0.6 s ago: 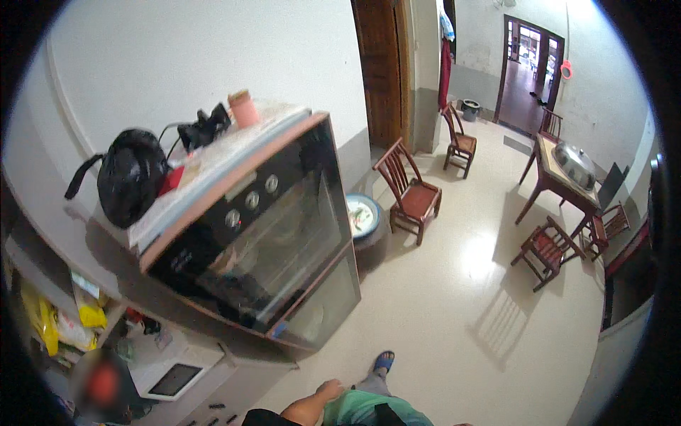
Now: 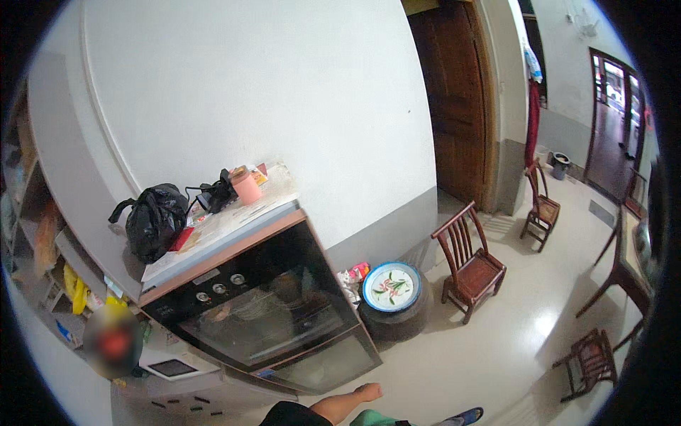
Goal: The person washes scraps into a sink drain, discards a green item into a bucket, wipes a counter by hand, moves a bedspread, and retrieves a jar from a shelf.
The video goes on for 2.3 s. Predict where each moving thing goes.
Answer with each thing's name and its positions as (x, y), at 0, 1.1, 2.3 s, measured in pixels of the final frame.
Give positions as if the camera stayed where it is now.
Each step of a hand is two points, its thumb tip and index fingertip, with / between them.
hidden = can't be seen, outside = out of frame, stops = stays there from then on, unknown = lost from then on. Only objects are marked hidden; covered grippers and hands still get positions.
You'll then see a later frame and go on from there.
left hand: (379, 394)/(376, 394) (522, 259)/(517, 261) (570, 204)/(567, 204)
right hand: outside (570, 342)/(568, 349) (604, 251)/(604, 253)

